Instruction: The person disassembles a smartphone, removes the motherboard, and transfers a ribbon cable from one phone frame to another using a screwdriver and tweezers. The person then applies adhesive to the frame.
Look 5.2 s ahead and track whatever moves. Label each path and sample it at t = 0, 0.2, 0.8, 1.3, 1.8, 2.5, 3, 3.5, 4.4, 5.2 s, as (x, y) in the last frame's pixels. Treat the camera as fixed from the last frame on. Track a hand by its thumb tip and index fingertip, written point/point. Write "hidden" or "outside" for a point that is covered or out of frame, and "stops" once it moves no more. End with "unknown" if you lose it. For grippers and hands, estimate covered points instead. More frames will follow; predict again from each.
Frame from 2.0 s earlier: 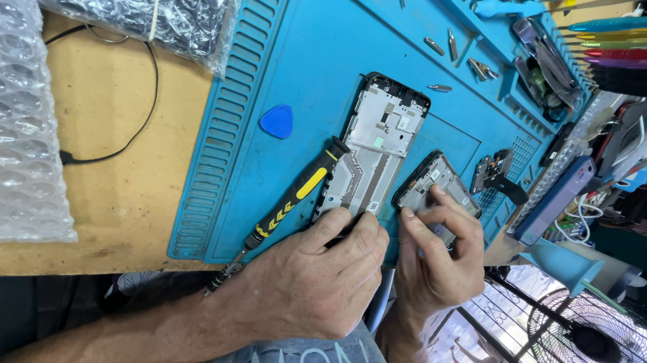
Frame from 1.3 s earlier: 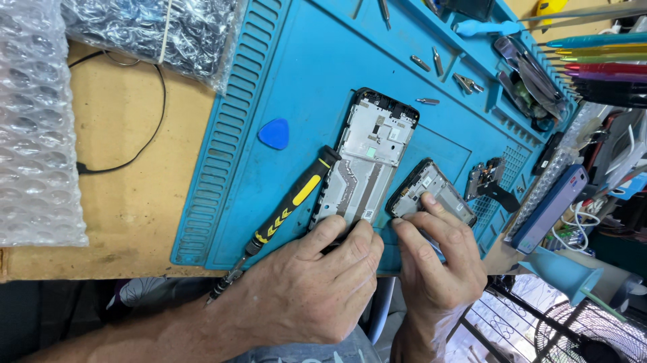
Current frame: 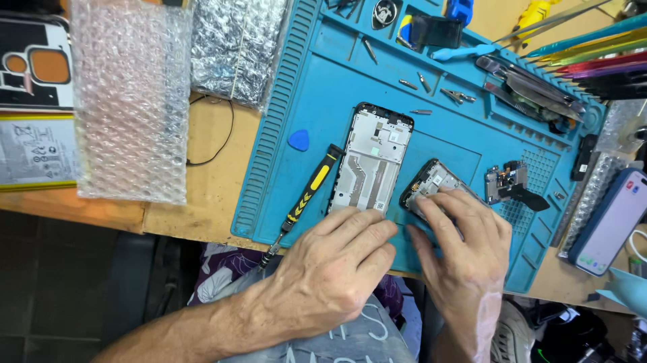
black and yellow screwdriver: (304, 202) (304, 202) (302, 188) (291, 120) (284, 144) stops
dark phone frame with black screen: (445, 202) (459, 211) (459, 211) (459, 211) (461, 218) (612, 255) (475, 236) (457, 252) (475, 273) (468, 269)
thin black ribbon cable: hidden hidden hidden hidden hidden hidden (449, 235) (429, 249) (474, 273) (470, 273)
left hand: (385, 250)/(387, 247) (365, 239)/(360, 228) (303, 192)/(304, 166) (282, 134)/(287, 106) (340, 172)/(337, 150) (481, 310)/(482, 253) (436, 255)/(430, 237) (460, 267)/(455, 246) (467, 281)/(465, 271) (463, 289)/(461, 271)
right hand: (411, 215)/(419, 198) (372, 250)/(386, 221) (355, 261)/(362, 239) (372, 262)/(393, 235) (445, 245)/(492, 193) (587, 296)/(577, 198) (491, 257)/(521, 211) (464, 255)/(495, 246) (488, 264)/(483, 267) (482, 264)/(472, 269)

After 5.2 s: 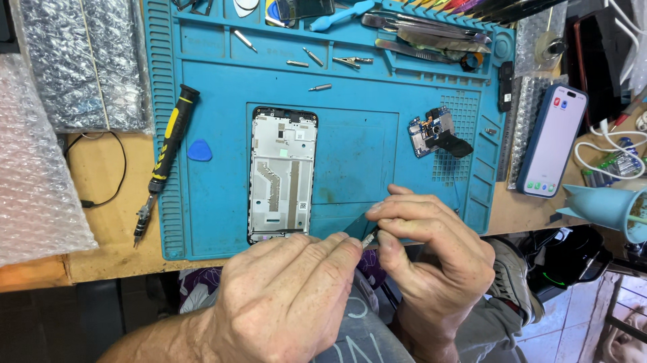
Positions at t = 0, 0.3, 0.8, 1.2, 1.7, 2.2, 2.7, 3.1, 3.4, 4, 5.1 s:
dark phone frame with black screen: (365, 237) (364, 236) (361, 238) (356, 242) (357, 254) (350, 248) (352, 246) (351, 247) (353, 248) (356, 244) (347, 238)
thin black ribbon cable: (368, 240) (369, 239) (367, 240) (360, 244) (364, 256) (359, 251) (359, 252) (360, 253) (361, 255) (369, 258) (369, 251)
left hand: (350, 261)/(355, 242) (353, 252)/(357, 243) (350, 252)/(355, 245) (344, 257)/(347, 250) (337, 297)/(354, 260) (334, 284)/(349, 258) (327, 292)/(349, 259) (338, 284)/(351, 259) (333, 294)/(351, 262) (338, 311)/(359, 267) (364, 284)/(357, 261)
right hand: (380, 228)/(381, 233) (374, 229)/(381, 234) (380, 222)/(380, 231) (368, 237)/(372, 234) (371, 231)/(374, 247) (358, 239)/(368, 250) (370, 234)/(374, 246) (364, 241)/(371, 249) (371, 232)/(374, 248) (372, 252)/(378, 251) (382, 233)/(378, 260)

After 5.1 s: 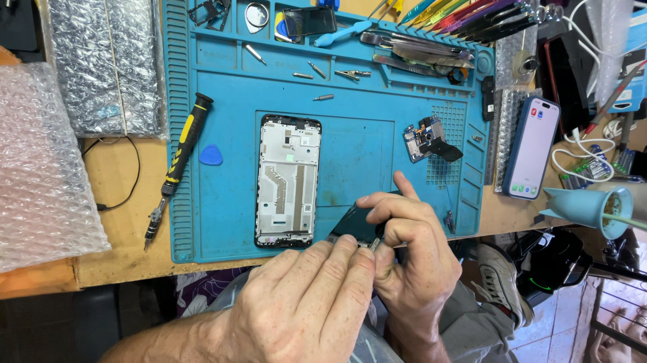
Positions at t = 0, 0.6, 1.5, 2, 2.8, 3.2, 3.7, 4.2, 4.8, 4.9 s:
left hand: (373, 274)/(364, 255) (362, 290)/(369, 259) (362, 296)/(370, 263) (379, 278)/(372, 258) (362, 286)/(367, 261) (362, 294)/(371, 259) (371, 278)/(369, 255) (364, 289)/(372, 254) (370, 294)/(372, 263) (369, 298)/(372, 266)
right hand: (387, 227)/(382, 254) (383, 244)/(384, 239) (382, 243)/(383, 248) (388, 247)/(387, 249) (389, 253)/(394, 238) (387, 245)/(386, 245) (388, 242)/(384, 242) (387, 241)/(392, 234) (401, 234)/(389, 255) (391, 250)/(387, 254)

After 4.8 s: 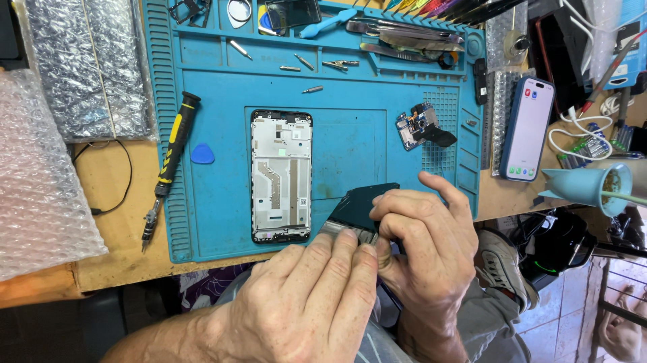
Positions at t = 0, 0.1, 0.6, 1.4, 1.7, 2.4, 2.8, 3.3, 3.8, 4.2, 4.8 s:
dark phone frame with black screen: (353, 224) (354, 226) (358, 224) (360, 221) (367, 219) (380, 216) (377, 211) (371, 197) (370, 199) (371, 202) (371, 206)
thin black ribbon cable: (374, 240) (374, 241) (380, 239) (377, 237) (376, 237) (383, 231) (385, 234) (401, 210) (410, 213) (417, 213) (421, 215)
left hand: (365, 279)/(367, 249) (364, 283)/(367, 252) (373, 275)/(370, 249) (368, 276)/(368, 249) (345, 295)/(362, 251) (363, 268)/(366, 250) (361, 268)/(368, 252) (351, 259)/(358, 243) (344, 258)/(351, 244) (342, 258)/(348, 246) (342, 260)/(343, 251)
right hand: (394, 218)/(384, 240) (384, 234)/(383, 240) (393, 232)/(388, 238) (400, 228)/(399, 235) (412, 223)/(407, 231) (403, 228)/(403, 222) (398, 229)/(408, 219) (413, 215)/(409, 212) (429, 222)/(418, 215) (439, 223)/(430, 214) (444, 219)/(434, 219)

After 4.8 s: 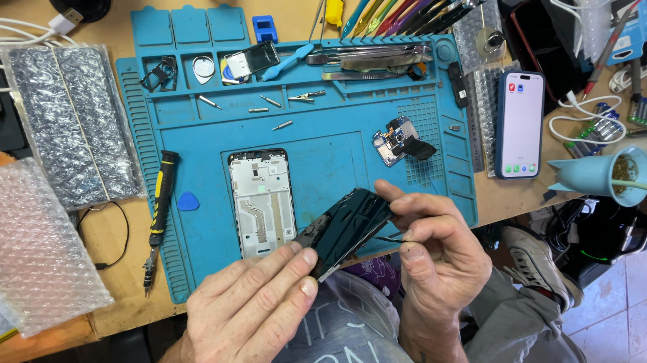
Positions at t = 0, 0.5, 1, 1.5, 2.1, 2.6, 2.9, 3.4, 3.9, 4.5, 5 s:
dark phone frame with black screen: (337, 237) (336, 239) (334, 246) (302, 256) (207, 233) (208, 228) (205, 231) (189, 232) (191, 243) (206, 268) (274, 265)
thin black ribbon cable: (390, 239) (399, 241) (411, 239) (430, 209) (338, 179) (339, 178) (339, 181) (338, 181) (339, 184) (334, 184) (334, 184)
left hand: (310, 295)/(310, 286) (307, 293)/(307, 288) (304, 299)/(304, 296) (272, 301)/(266, 297) (187, 268)/(164, 269) (189, 266)/(163, 264) (183, 262)/(162, 264) (168, 255)/(151, 258) (167, 253)/(145, 260) (182, 282)/(156, 285) (241, 288)/(224, 262)
right hand: (409, 243)/(407, 240) (419, 246)/(415, 242) (438, 240)/(429, 238) (441, 215)/(444, 217) (343, 187)/(341, 194) (336, 201)/(338, 196) (337, 212)/(340, 196) (344, 220)/(332, 203) (351, 209)/(338, 186) (365, 231)/(403, 181) (360, 331)/(343, 237)

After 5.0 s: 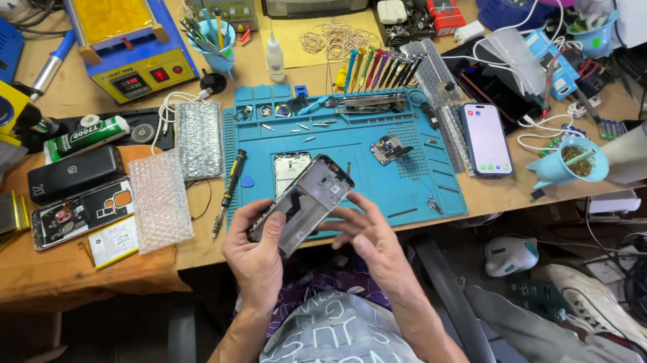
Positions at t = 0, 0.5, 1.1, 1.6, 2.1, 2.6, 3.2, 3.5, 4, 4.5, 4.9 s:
dark phone frame with black screen: (301, 206) (338, 183) (339, 183) (347, 192) (355, 185) (367, 196) (365, 193) (365, 191) (365, 192) (366, 190) (365, 197)
thin metal tweezers: hidden hidden hidden hidden hidden hidden hidden hidden hidden (351, 109) (310, 148)
left hand: (279, 213)/(271, 203) (307, 198)/(296, 172) (322, 183)/(327, 178) (323, 191)/(333, 192) (249, 182)/(248, 181) (195, 196)/(195, 196) (235, 181)/(233, 177) (263, 152)/(261, 150) (335, 113)/(337, 114) (338, 101)/(338, 104) (308, 146)/(302, 148)
right hand: (357, 239)/(348, 192) (347, 182)/(342, 166) (347, 177)/(341, 165) (343, 190)/(349, 176) (353, 191)/(353, 162) (372, 181)/(363, 176) (360, 195)/(362, 169) (359, 190)/(362, 167) (359, 187)/(356, 172) (361, 181)/(358, 167) (365, 184)/(356, 168)

